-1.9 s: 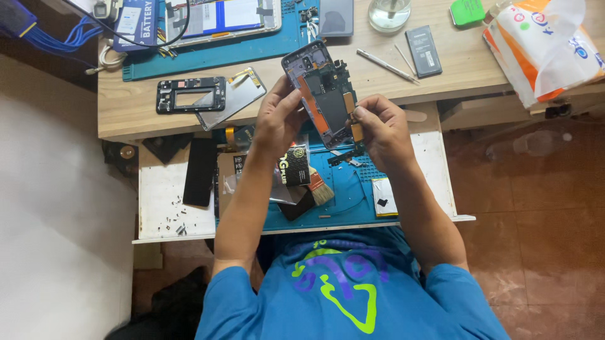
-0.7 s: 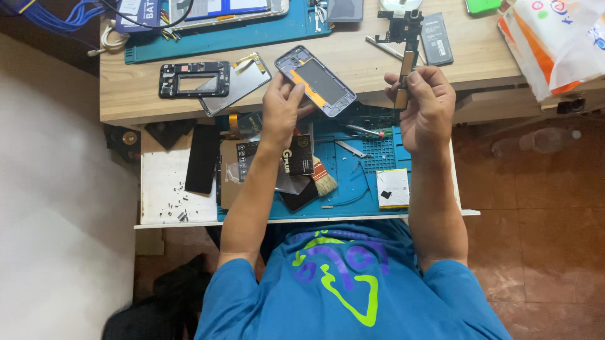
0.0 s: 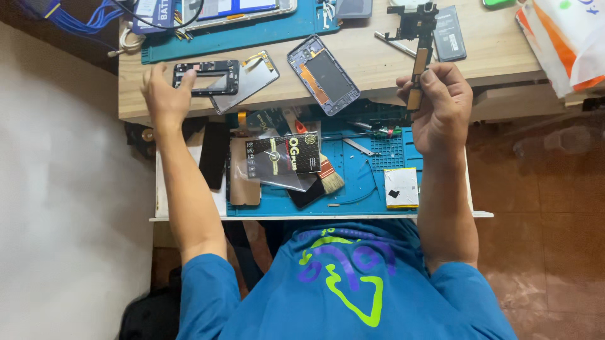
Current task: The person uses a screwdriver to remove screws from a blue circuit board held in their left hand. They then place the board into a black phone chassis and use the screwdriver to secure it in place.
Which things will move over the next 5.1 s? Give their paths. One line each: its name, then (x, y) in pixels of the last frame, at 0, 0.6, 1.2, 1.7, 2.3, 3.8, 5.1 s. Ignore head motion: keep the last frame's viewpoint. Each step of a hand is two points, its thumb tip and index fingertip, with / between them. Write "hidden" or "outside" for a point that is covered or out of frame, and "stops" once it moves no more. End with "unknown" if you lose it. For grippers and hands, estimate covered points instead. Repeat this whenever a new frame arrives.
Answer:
blue circuit board: (422, 55) (416, 55) (413, 55) (362, 88) (330, 106) (324, 111) (321, 111)
black phone chassis frame: (206, 77) (210, 80) (189, 62) (284, 93) (321, 122) (315, 129) (308, 128)
left hand: (198, 72)/(173, 70) (195, 81)/(166, 68) (176, 58)/(155, 52) (261, 68)/(280, 53) (279, 85)/(313, 72) (271, 89)/(308, 73) (279, 93)/(305, 74)
right hand: (428, 73)/(426, 74) (424, 73)/(422, 72) (420, 74)/(418, 73) (375, 98)/(374, 98) (338, 113)/(339, 98) (331, 120)/(330, 106) (326, 123)/(330, 106)

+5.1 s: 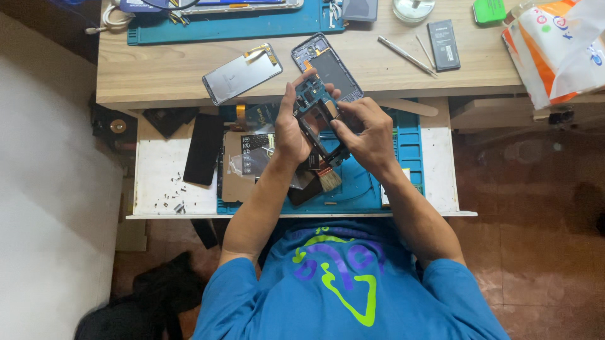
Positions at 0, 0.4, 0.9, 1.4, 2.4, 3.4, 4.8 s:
blue circuit board: (327, 108) (327, 107) (326, 109) (331, 114) (336, 123) (312, 104) (318, 98)
black phone chassis frame: (320, 123) (320, 122) (319, 122) (322, 122) (325, 131) (302, 112) (309, 106)
left hand: (287, 87)/(312, 70) (284, 89)/(314, 71) (304, 94)/(312, 70) (323, 100)/(325, 89) (324, 102)/(324, 95) (282, 92)/(288, 75) (338, 104)/(326, 100)
right hand: (332, 119)/(337, 103) (332, 119)/(335, 102) (332, 120)/(335, 104) (337, 113)/(343, 97) (350, 109)/(343, 104) (347, 119)/(333, 100) (337, 125)/(337, 97)

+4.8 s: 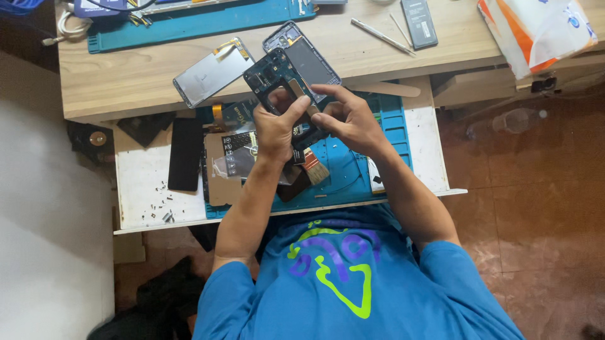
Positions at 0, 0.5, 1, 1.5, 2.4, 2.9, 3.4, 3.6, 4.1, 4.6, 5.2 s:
blue circuit board: (293, 89) (269, 78) (292, 34) (306, 24) (305, 45) (302, 51) (316, 35) (312, 36) (311, 35) (315, 46) (307, 35)
black phone chassis frame: (285, 98) (266, 90) (282, 49) (296, 36) (294, 54) (290, 61) (310, 61) (307, 62) (302, 49) (304, 59) (298, 46)
slim gray precision screwdriver: hidden (353, 114) (369, 80) (385, 48) (374, 47) (362, 55) (327, 48) (321, 50) (321, 53) (338, 40) (337, 51)
left hand: (314, 94)/(302, 91) (281, 86)/(249, 66) (286, 38)/(269, 20) (304, 26)/outside (296, 44)/(294, 30) (293, 50)/(291, 38) (310, 48)/(318, 43) (307, 51)/(315, 49) (307, 43)/(311, 45) (311, 61)/(312, 63) (300, 38)/(303, 46)
right hand: (316, 115)/(313, 86) (397, 46)/(396, 33) (350, 113)/(353, 114) (392, 55)/(384, 44) (372, 51)/(369, 43) (367, 55)/(369, 50) (318, 51)/(314, 38) (314, 51)/(307, 39) (315, 49)/(309, 43) (310, 50)/(316, 34) (338, 52)/(329, 44)

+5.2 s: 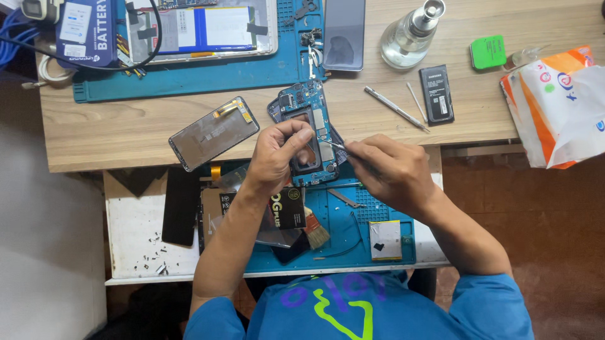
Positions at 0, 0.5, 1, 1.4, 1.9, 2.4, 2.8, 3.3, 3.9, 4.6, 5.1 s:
blue circuit board: (319, 125) (320, 127) (320, 127) (317, 126) (316, 125) (313, 125) (314, 127) (314, 144) (313, 148) stops
black phone chassis frame: (308, 135) (309, 137) (309, 136) (308, 135) (306, 135) (302, 135) (300, 137) (301, 155) (300, 159) stops
slim gray precision screwdriver: (351, 151) (348, 152) (347, 151) (346, 152) (343, 150) (340, 149) (347, 143) (351, 141) (348, 143) (346, 140) (342, 144)
left hand: (311, 130)/(314, 133) (314, 134)/(317, 135) (316, 135)/(317, 133) (318, 138)/(315, 138) (317, 138)/(313, 137) (312, 141)/(310, 133) (312, 143)/(309, 123) (295, 125)/(297, 114) (299, 125)/(297, 126) stops
right hand: (351, 153)/(344, 148) (346, 152)/(339, 146) (346, 152)/(336, 144) (345, 153)/(336, 147) (343, 153)/(334, 146) (338, 152)/(332, 145) (344, 147)/(340, 136) (351, 143)/(346, 138) (353, 142)/(348, 143) (346, 140)/(340, 138) (343, 144)/(328, 135)

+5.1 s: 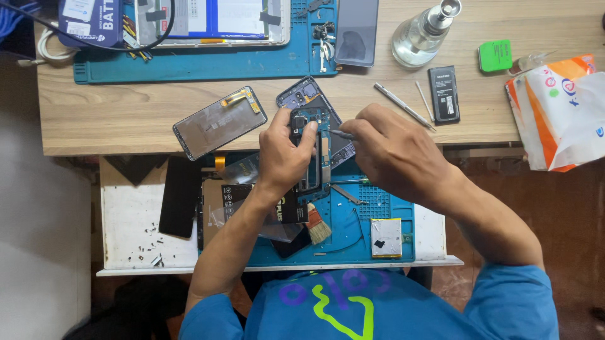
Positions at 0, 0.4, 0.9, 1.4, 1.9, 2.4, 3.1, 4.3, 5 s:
blue circuit board: (323, 144) (324, 146) (325, 146) (328, 149) (326, 148) (326, 151) (297, 160) (299, 166) (299, 165)
black phone chassis frame: (309, 154) (310, 155) (311, 156) (314, 158) (312, 158) (312, 160) (285, 171) stops
slim gray precision screwdriver: (355, 137) (352, 132) (352, 130) (353, 132) (350, 131) (349, 135) (380, 81) (346, 76) (336, 77)
dark-screened smartphone: (356, 30) (356, 30) (356, 30) (356, 30) (356, 30) (356, 30) (356, 30) (368, 15) (367, 15)
left hand: (311, 120)/(311, 121) (312, 122)/(312, 124) (315, 123)/(314, 124) (318, 125)/(316, 125) (315, 125)/(314, 125) (316, 129)/(314, 129) (280, 139)/(275, 140) (284, 144)/(282, 147) (285, 145)/(282, 146)
right hand: (356, 138)/(342, 127) (344, 132)/(360, 123) (353, 134)/(365, 125) (354, 127)/(373, 127) (352, 139)/(364, 126) (352, 139)/(364, 136) (377, 84)/(380, 76) (360, 64)/(334, 57) (342, 68)/(315, 51)

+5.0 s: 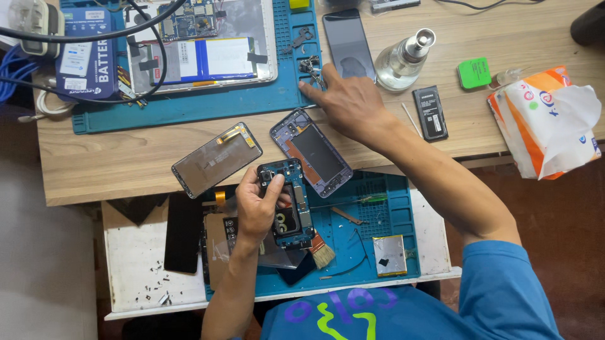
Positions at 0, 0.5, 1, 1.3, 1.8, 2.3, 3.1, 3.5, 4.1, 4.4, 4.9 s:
slim gray precision screwdriver: (325, 105) (324, 105) (332, 105) (330, 104) (325, 105) (323, 102) (321, 98) (327, 94) (314, 92) (309, 94) (326, 84)
right hand: (331, 96)/(303, 82) (321, 90)/(313, 87) (336, 91)/(323, 92) (332, 91)/(305, 86) (327, 96)/(307, 90) (326, 94)/(314, 93) (317, 99)/(308, 93) (327, 94)/(316, 85) (312, 92)/(313, 91) (315, 94)/(314, 85) (323, 90)/(314, 87)

